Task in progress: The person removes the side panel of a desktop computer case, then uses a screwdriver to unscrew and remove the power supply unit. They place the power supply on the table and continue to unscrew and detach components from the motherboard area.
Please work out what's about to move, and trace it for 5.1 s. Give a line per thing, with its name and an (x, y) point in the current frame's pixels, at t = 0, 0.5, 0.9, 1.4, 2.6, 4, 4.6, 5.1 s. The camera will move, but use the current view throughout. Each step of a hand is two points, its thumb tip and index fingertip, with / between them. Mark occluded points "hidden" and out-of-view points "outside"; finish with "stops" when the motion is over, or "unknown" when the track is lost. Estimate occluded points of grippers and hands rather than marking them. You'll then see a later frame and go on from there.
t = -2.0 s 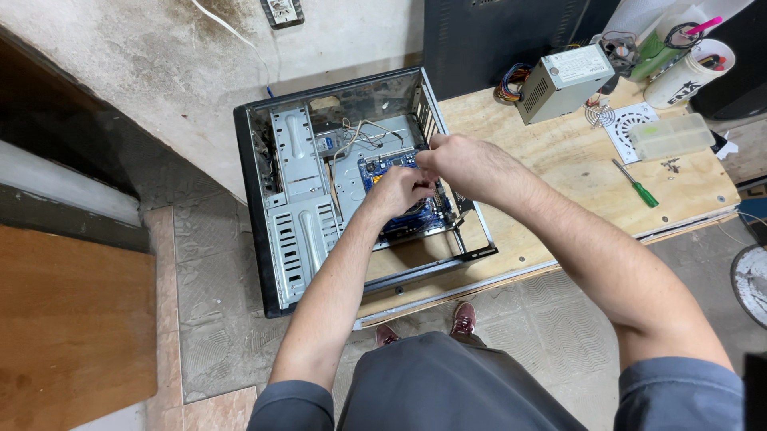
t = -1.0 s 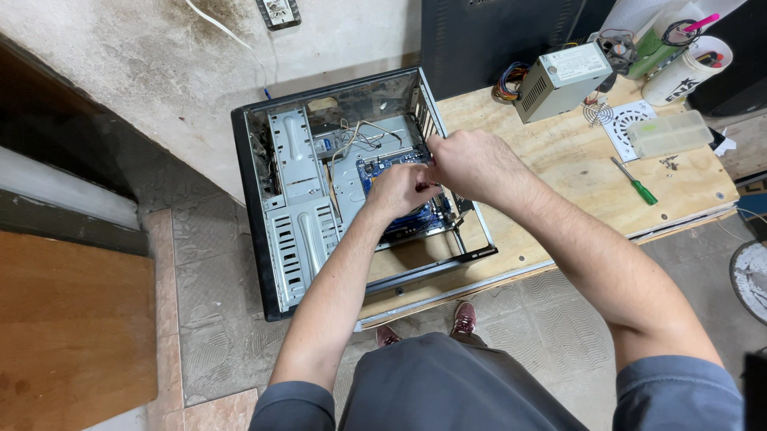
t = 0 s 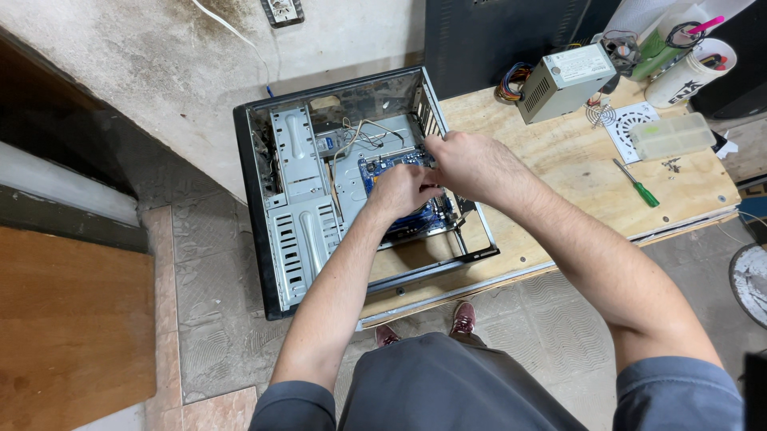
red-handled screwdriver: (437, 175) (438, 175) (424, 170) (410, 177) (394, 185) (395, 180) (456, 169) (477, 166)
left hand: (441, 190)/(426, 193) (441, 186)/(430, 191) (420, 189)/(412, 189) (411, 201)/(405, 199) (409, 207)/(403, 199) (407, 201)/(393, 198) (444, 218)/(430, 215) (428, 238)/(442, 224)
right hand: (434, 179)/(433, 157) (450, 171)/(440, 170) (433, 173)/(429, 169) (415, 180)/(416, 178) (407, 184)/(403, 191) (401, 175)/(401, 171) (442, 160)/(444, 172) (468, 157)/(470, 176)

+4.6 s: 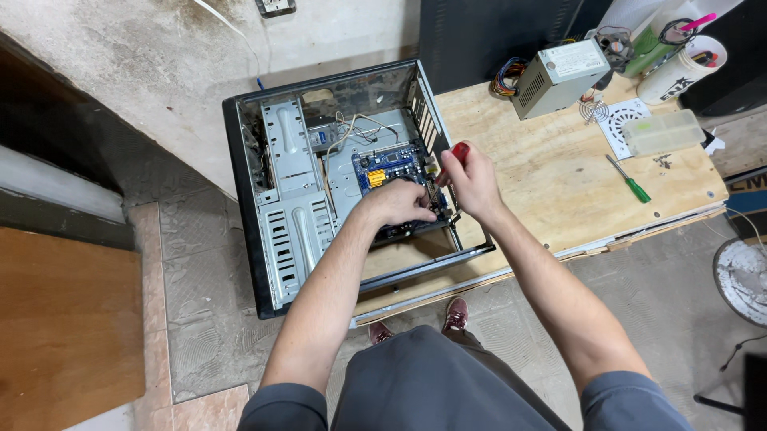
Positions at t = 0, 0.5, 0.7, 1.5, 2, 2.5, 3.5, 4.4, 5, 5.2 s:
red-handled screwdriver: (451, 166) (471, 163) (469, 163) (466, 167) (466, 165) (467, 167) (463, 167) (455, 171) (493, 143) (459, 99)
green RAM stick: hidden hidden hidden hidden hidden hidden hidden (423, 220) (486, 225) (495, 192)
left hand: (438, 215)/(423, 212) (422, 235)/(436, 221) (426, 235)/(438, 222) (377, 227)/(373, 224) (362, 228)/(355, 223) (380, 232)/(373, 223) (381, 222)/(381, 222) (410, 198)/(407, 195) (478, 199)/(470, 197) (475, 158)/(471, 164)
right hand: (436, 157)/(438, 169) (463, 154)/(464, 173) (460, 155)/(465, 174) (455, 159)/(465, 177) (457, 157)/(465, 175) (457, 158)/(465, 177) (452, 158)/(461, 175) (445, 155)/(448, 174) (509, 155)/(499, 147) (505, 190)/(491, 195)

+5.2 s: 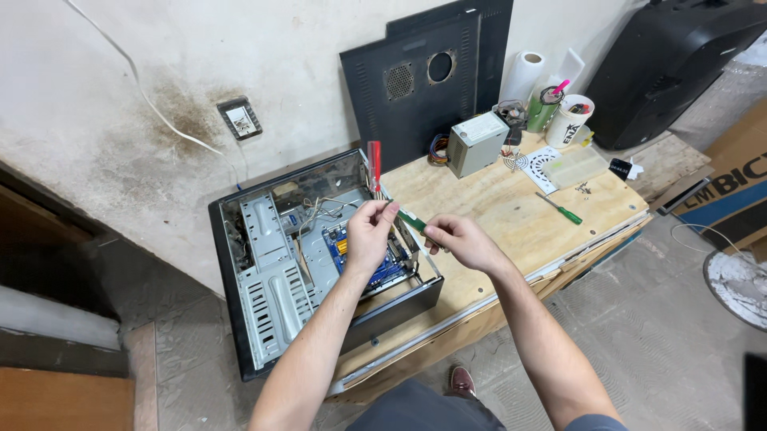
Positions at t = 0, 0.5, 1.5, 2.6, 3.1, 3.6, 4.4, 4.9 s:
red-handled screwdriver: (375, 165) (446, 149) (443, 185) (382, 176) (340, 201) stops
green RAM stick: (415, 224) (485, 174) (500, 125) (493, 124) stops
left hand: (398, 205)/(398, 210) (455, 176)/(453, 177) (440, 201)/(435, 205) (382, 202)/(378, 211) (331, 221)/(328, 219) stops
right hand: (429, 224)/(422, 232) (507, 176)/(505, 185) (508, 136)/(504, 142) (369, 195)/(369, 203) (361, 274)/(348, 239) (371, 269)/(353, 248) (367, 278)/(350, 249) (364, 292)/(369, 290)

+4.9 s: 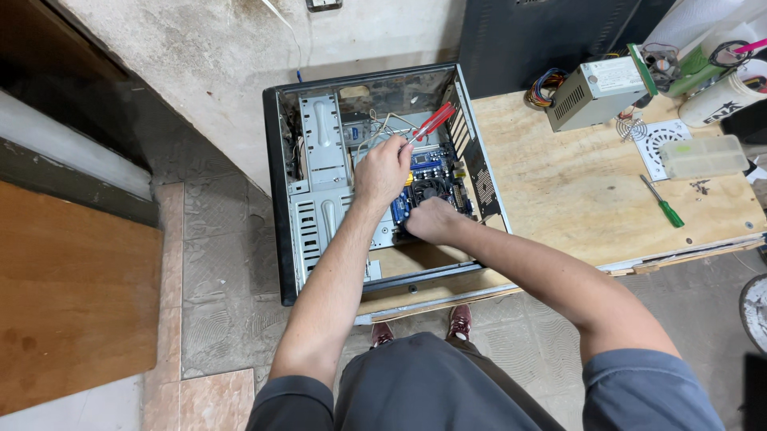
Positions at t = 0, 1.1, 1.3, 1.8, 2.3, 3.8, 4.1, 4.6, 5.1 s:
red-handled screwdriver: (431, 125) (434, 122) (435, 121) (435, 123) (435, 122) (493, 106) (541, 117) (545, 127) (542, 126)
black CPU cooling fan: (428, 195) (428, 195) (428, 195) (428, 195) (429, 198) (552, 151) (627, 117) (659, 65) (647, 61)
left hand: (411, 147)/(408, 150) (414, 144)/(410, 145) (413, 145)/(410, 146) (415, 144)/(411, 147) (414, 146)/(410, 146) (469, 130)/(462, 131) (521, 134)/(510, 136) (529, 143)/(513, 146) (526, 142)/(512, 145)
right hand: (417, 231)/(422, 231) (413, 229)/(419, 236) (413, 231)/(418, 237) (415, 229)/(422, 237) (416, 208)/(416, 198) (534, 179)/(536, 142) (595, 140)/(612, 113) (616, 81)/(647, 65) (606, 72)/(642, 60)

